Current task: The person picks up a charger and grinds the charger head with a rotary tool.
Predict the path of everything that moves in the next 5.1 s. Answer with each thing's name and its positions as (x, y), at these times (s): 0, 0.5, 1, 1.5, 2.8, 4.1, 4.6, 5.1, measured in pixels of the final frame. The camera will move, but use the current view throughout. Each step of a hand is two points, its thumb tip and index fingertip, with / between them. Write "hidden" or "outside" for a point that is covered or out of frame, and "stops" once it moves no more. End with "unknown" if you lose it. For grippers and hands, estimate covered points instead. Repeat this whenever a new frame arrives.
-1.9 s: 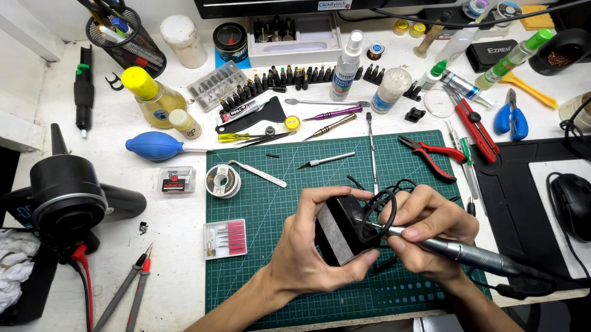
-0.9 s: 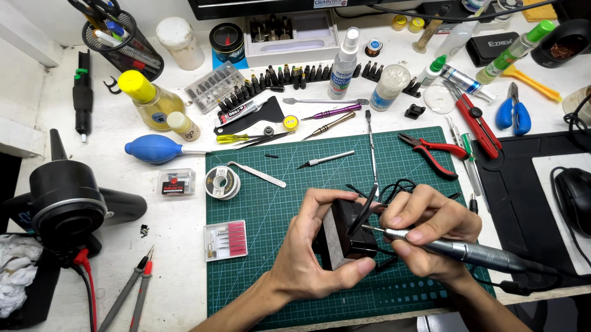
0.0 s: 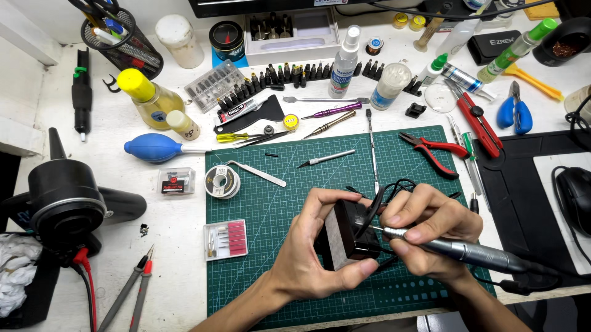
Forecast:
silver pen-style rotary tool: (458, 251) (461, 236) (457, 233) (457, 233) (458, 230) (463, 236) (458, 227) (456, 225)
left hand: (371, 267)/(356, 200) (365, 254)/(356, 200) (365, 251)/(356, 201) (364, 251)/(354, 201) (367, 252)/(357, 201) (374, 258)/(375, 177) (368, 258)/(377, 183) (368, 262)/(378, 184)
right hand: (393, 243)/(416, 239) (401, 223)/(424, 220) (398, 227)/(417, 221) (398, 225)/(418, 220) (397, 216)/(419, 214) (409, 238)/(427, 232) (404, 232)/(421, 223) (405, 234)/(421, 223)

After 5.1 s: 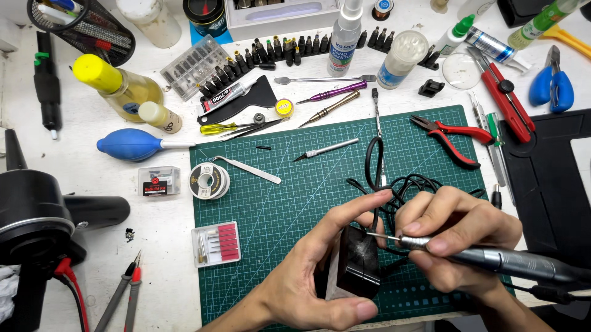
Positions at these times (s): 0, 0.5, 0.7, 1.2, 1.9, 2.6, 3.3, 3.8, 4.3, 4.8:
black charger with cable: (355, 264) (354, 269) (353, 271) (352, 274) (350, 266) (347, 268) (347, 266) (342, 265) (342, 267) (344, 270)
silver pen-style rotary tool: (485, 258) (486, 260) (486, 261) (486, 258) (484, 260) (483, 264) (483, 264) (475, 266) (476, 265) (481, 274)
left hand: (369, 310)/(384, 197) (368, 316)/(386, 200) (361, 315)/(384, 199) (359, 316)/(385, 198) (377, 304)/(386, 201) (375, 304)/(384, 203) (373, 302)/(382, 201) (370, 303)/(378, 198) (370, 309)/(380, 202) (369, 291)/(375, 202)
right hand: (417, 261)/(439, 253) (423, 264)/(443, 255) (420, 267)/(439, 258) (419, 263)/(444, 253) (411, 258)/(435, 253) (411, 260)/(435, 256) (409, 259)/(433, 253) (406, 261)/(429, 256) (406, 258)/(429, 255) (406, 267)/(428, 262)

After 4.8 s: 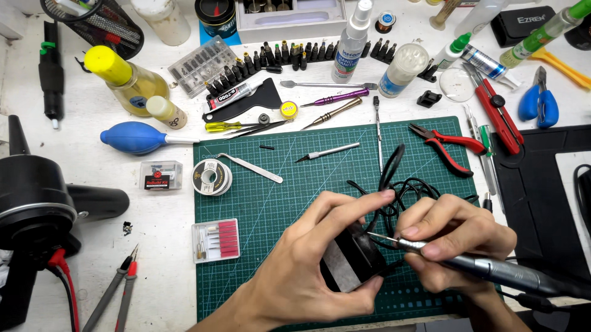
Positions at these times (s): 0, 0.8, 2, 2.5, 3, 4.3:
black charger with cable: (353, 259) (352, 259) (333, 259) (338, 260) (338, 261) (360, 264)
silver pen-style rotary tool: (480, 267) (478, 265) (461, 283) (456, 280) (451, 285) (495, 291)
left hand: (375, 281)/(386, 195) (379, 279)/(388, 201) (309, 263)/(383, 195) (321, 276)/(388, 204) (322, 277)/(389, 204) (379, 307)/(385, 228)
right hand: (409, 260)/(431, 254) (407, 257)/(428, 253) (403, 279)/(417, 265) (404, 282)/(410, 264) (400, 288)/(404, 270) (441, 296)/(466, 287)

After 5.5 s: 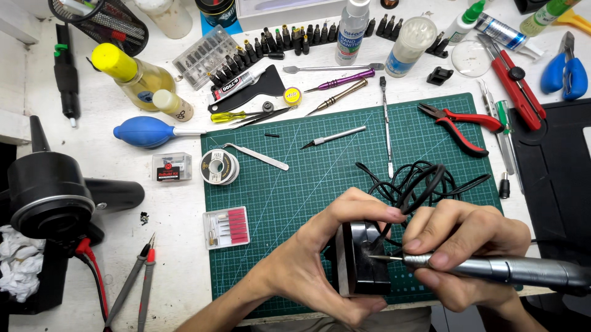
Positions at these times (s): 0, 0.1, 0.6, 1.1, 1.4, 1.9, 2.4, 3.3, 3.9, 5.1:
black charger with cable: (361, 258) (361, 259) (360, 256) (362, 256) (347, 227) (358, 235) (359, 249) (361, 256) (366, 259) (367, 264)
silver pen-style rotary tool: (489, 268) (489, 271) (491, 269) (504, 262) (546, 282) outside (484, 311) (469, 306) (468, 311) (461, 323)
left hand: (380, 303)/(390, 221) (380, 304)/(390, 221) (378, 304)/(389, 217) (380, 302)/(394, 215) (374, 232)/(324, 168) (387, 232)/(347, 184) (386, 237)/(356, 196) (389, 236)/(360, 208) (377, 230)/(372, 210) (365, 238)/(372, 217)
right hand: (419, 273)/(441, 263) (416, 275)/(438, 268) (420, 271)/(442, 262) (438, 260)/(464, 250) (480, 266)/(506, 263) (491, 323)/(521, 328) (422, 268)/(452, 277) (410, 265)/(437, 269) (409, 271)/(436, 280) (410, 282)/(434, 289)

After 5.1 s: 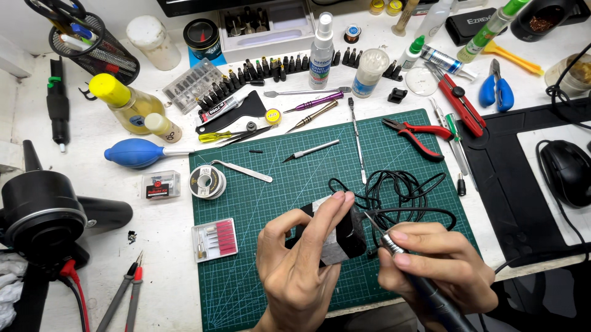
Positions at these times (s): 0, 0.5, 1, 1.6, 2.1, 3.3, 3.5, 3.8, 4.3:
black charger with cable: (340, 236) (341, 237) (340, 239) (339, 240) (345, 251) (364, 284) stops
silver pen-style rotary tool: (423, 285) (425, 284) (436, 285) (435, 287) (476, 275) (494, 273) (497, 273) (499, 273) (502, 276)
left hand: (337, 215)/(341, 197) (339, 216)/(344, 197) (336, 213)/(348, 200) (342, 216)/(347, 200) (382, 274)/(367, 234) (380, 321)/(377, 264) (379, 322)/(378, 266) stops
right hand: (380, 259)/(399, 258) (383, 261)/(404, 260) (394, 257)/(416, 260) (388, 258)/(412, 260) (415, 264)/(440, 260) (426, 275)/(454, 269) (430, 277)/(457, 271) (433, 276)/(461, 270) (434, 279)/(464, 273)

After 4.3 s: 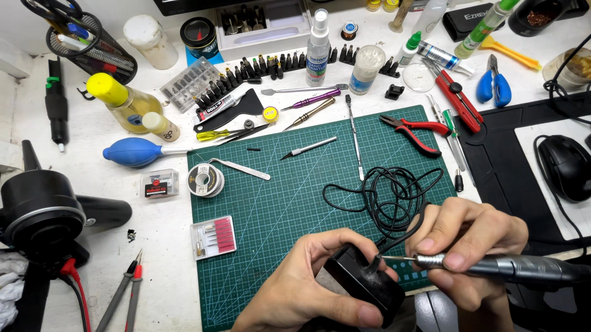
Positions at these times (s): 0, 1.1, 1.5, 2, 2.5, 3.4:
black charger with cable: (362, 282) (318, 239) (317, 237) (318, 233) (316, 243) outside
silver pen-style rotary tool: (495, 267) (428, 303) (422, 301) (451, 303) (518, 253) (480, 270)
left hand: (373, 319)/(374, 265) (338, 249)/(344, 256) (331, 252)/(343, 253) (341, 239)/(341, 241) (338, 247)/(319, 221) (541, 325)/(492, 271)
right hand: (429, 272)/(458, 266) (395, 291)/(419, 293) (383, 281)/(409, 285) (409, 275)/(435, 277) (430, 251)/(441, 264) (372, 300)/(390, 298)

